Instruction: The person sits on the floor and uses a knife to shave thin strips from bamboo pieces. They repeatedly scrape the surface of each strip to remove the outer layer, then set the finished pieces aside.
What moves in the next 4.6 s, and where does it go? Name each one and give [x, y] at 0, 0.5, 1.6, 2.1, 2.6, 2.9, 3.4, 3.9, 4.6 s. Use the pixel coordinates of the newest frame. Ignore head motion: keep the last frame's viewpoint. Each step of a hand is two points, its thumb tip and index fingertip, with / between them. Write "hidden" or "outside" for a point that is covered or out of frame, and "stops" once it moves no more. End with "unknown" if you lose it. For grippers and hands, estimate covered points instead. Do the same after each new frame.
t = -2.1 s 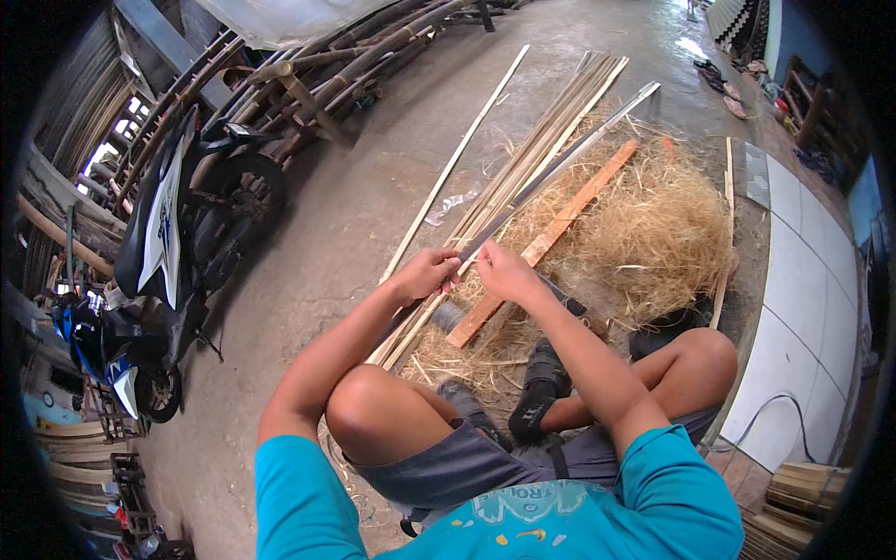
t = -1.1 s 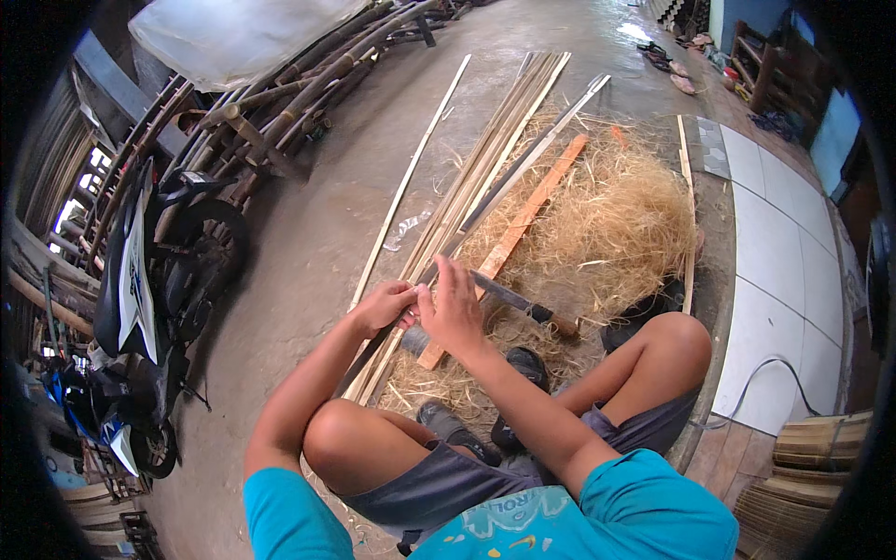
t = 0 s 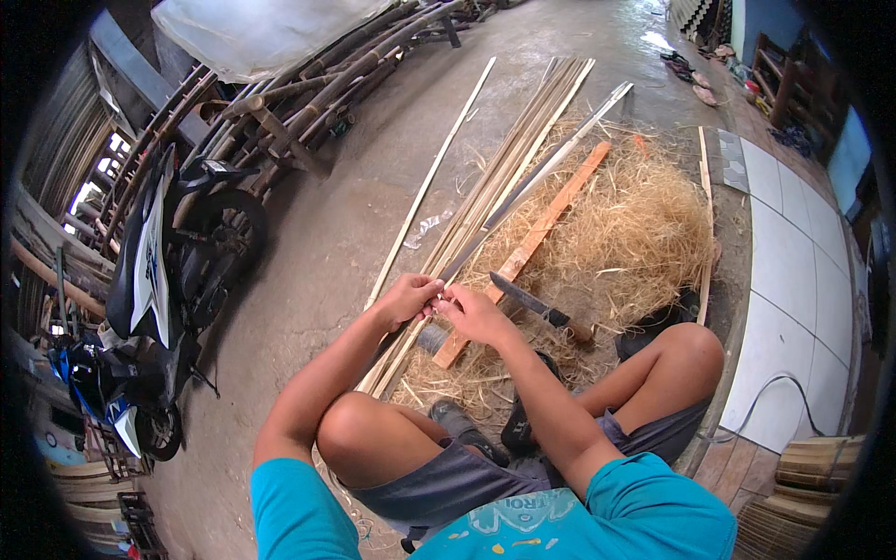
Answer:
left hand: [443, 282]/[442, 298] [441, 278]/[439, 295] [469, 271]/[469, 282] [468, 260]/[469, 274] [471, 264]/[469, 275] [463, 264]/[463, 280] [467, 271]/[465, 275] [474, 270]/[470, 256] [475, 268]/[477, 268]
right hand: [444, 299]/[447, 301] [449, 300]/[458, 304] [482, 271]/[478, 282] [478, 261]/[477, 269] [478, 260]/[476, 266] [466, 277]/[461, 290] [459, 286]/[458, 292] [482, 262]/[488, 265] [478, 259]/[468, 256]

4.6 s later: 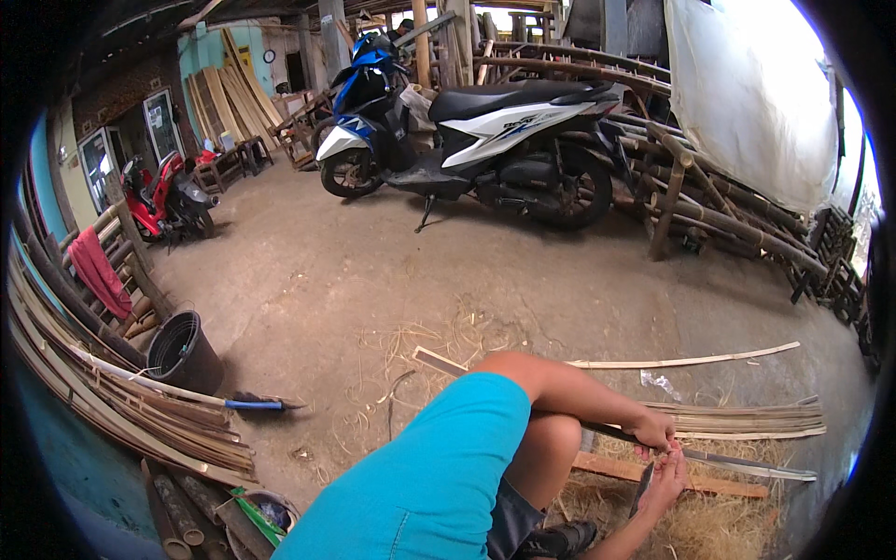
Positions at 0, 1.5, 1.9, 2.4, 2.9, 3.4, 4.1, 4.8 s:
split bamboo strip with peeling dark skin: [693, 455] [664, 465] [673, 462] [665, 466] [665, 464] [666, 466] [660, 461] [685, 375]
left hand: [669, 453]/[666, 454] [656, 476]/[653, 465] [659, 473]/[656, 457] [654, 465]/[653, 453] [653, 456]/[651, 447] [651, 464]/[651, 452] [637, 448]/[621, 454] [604, 389]/[590, 408]
right hand: [677, 452]/[675, 442] [644, 470]/[642, 466] [636, 470]/[634, 465] [629, 467]/[624, 472] [620, 468]/[620, 464] [618, 464]/[628, 461] [640, 458]/[637, 457] [676, 370]/[666, 377]

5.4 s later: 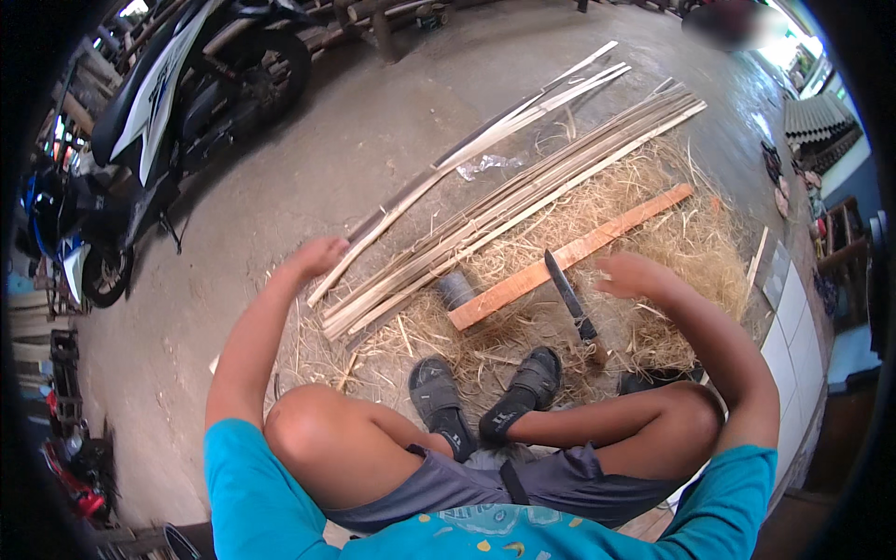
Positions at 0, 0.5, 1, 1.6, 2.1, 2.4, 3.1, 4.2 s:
split bamboo strip with peeling dark skin: [441, 165] [467, 142] stops
dark-skinned bamboo strip: hidden hidden hidden [545, 200] [585, 192] [576, 247] stops
pale thin bamboo strip: hidden [534, 176] [540, 156] [552, 169] stops
left hand: [346, 244]/[342, 243] [415, 281]/[406, 269] [397, 258]/[381, 259] [422, 289]/[418, 310] [448, 278]/[441, 299] [476, 296]/[467, 310] [395, 290]/[389, 277] [411, 289]/[406, 292]
right hand: [597, 287]/[598, 266] [574, 341]/[589, 327] stops

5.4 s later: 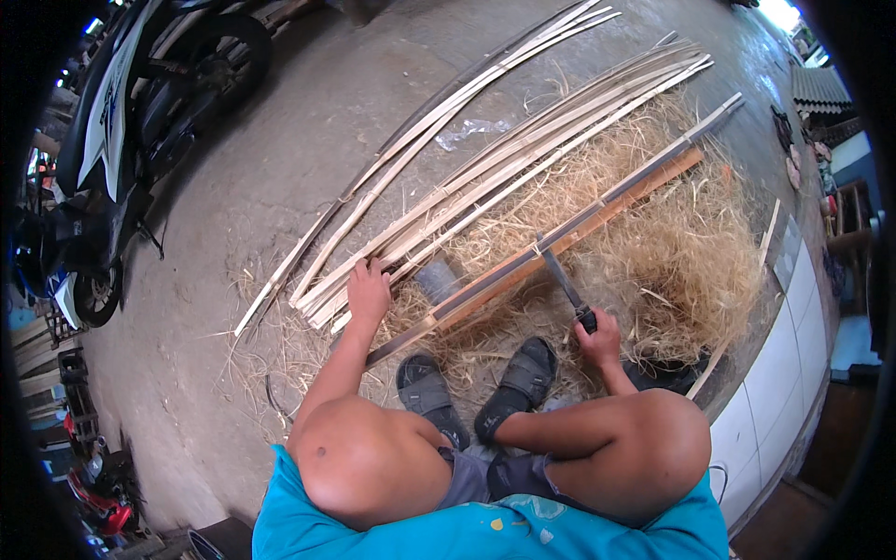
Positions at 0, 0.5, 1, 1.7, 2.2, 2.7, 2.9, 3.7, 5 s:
bamboo strip with dark and pale sides: hidden hidden hidden [565, 134] [552, 183] [553, 194] [548, 206] [562, 232] [506, 261]
pale thin bamboo strip: [469, 175] [520, 123] [512, 92] [560, 114] hidden hidden hidden hidden hidden
left hand: [386, 275]/[375, 263] [360, 261]/[345, 254] [306, 261]/[297, 250] [376, 278]/[374, 297] [406, 311]/[406, 335] [425, 320]/[412, 338] [431, 327]/[418, 345] [433, 356]/[436, 341] [336, 363]/[324, 343]
right hand: [576, 325]/[590, 311] [572, 326]/[585, 312] [572, 324]/[584, 313] [575, 325]/[587, 312] [573, 326]/[585, 313] [574, 326]/[587, 312] [574, 323]/[588, 308] [559, 243]/[570, 236] [559, 211]/[565, 208]

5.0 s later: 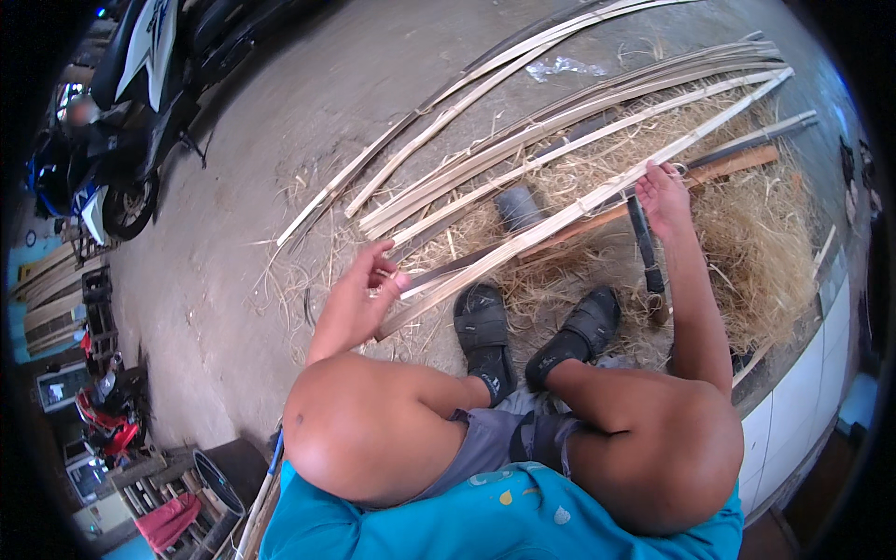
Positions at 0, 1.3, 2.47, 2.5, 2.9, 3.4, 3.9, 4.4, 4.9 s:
black-handled knife: [647, 252] [681, 248] [717, 257] [713, 252] [695, 236] [602, 286] [578, 244] [571, 236] [495, 300]
dark-skinned bamboo strip: [595, 210] [633, 184] [601, 155] stops
bamboo strip with dark and pale sides: [588, 202] [652, 183] [526, 96] [513, 96] [645, 133] [704, 217] [682, 189] [676, 186] [678, 181]
left hand: [404, 274]/[390, 251] [499, 275]/[489, 263] [492, 130]/[481, 115] [495, 114]/[483, 102] [586, 143]/[575, 159] [663, 223]/[646, 208] [671, 193]/[657, 196] [673, 183]/[666, 190] [672, 180]/[666, 185]
right hand: [649, 163]/[654, 163] [663, 283]/[680, 271] [683, 277]/[677, 269] [688, 278]/[681, 269] [664, 270]/[670, 260] [589, 308]/[591, 304] [579, 319]/[576, 302] [586, 287]/[582, 283] [548, 331]/[546, 314]

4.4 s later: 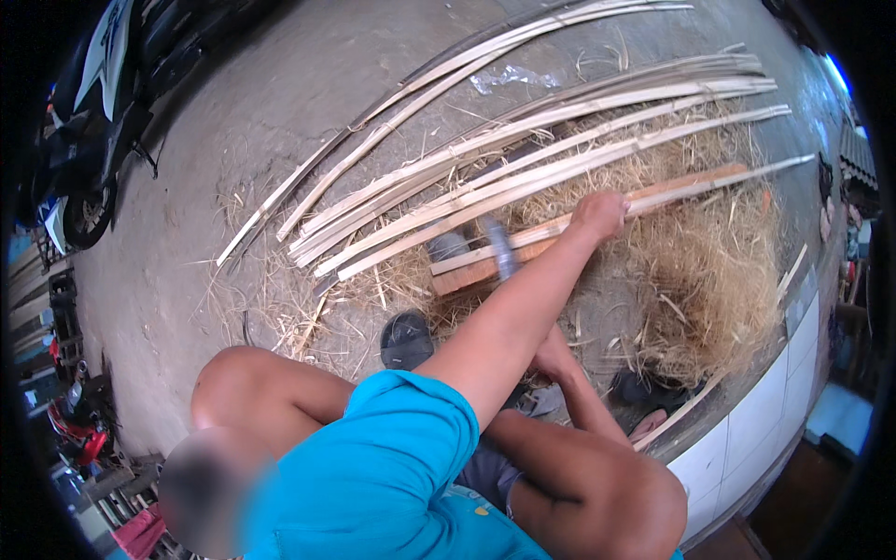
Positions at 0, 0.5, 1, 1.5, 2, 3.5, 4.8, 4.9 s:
black-handled knife: [505, 263] [416, 335] [585, 259] [566, 251] [570, 238] [614, 239] [676, 251] [567, 244]
bamboo strip with dark and pale sides: [630, 207] [634, 202] [606, 226] [607, 216] [597, 219] [598, 210] stops
left hand: [627, 205]/[619, 210] [626, 201]/[619, 206] [426, 284]/[408, 282] [416, 274]/[409, 290] [373, 283]/[372, 293] [370, 297]/[363, 298] [383, 293]/[377, 307] [395, 283]/[386, 311]
right hand: [518, 319]/[517, 312] [472, 368]/[471, 349] [583, 312]/[604, 282] [555, 301]/[567, 291] [569, 283]/[577, 276] [616, 277]/[617, 273] [664, 279]/[661, 283] [568, 288]/[570, 283]

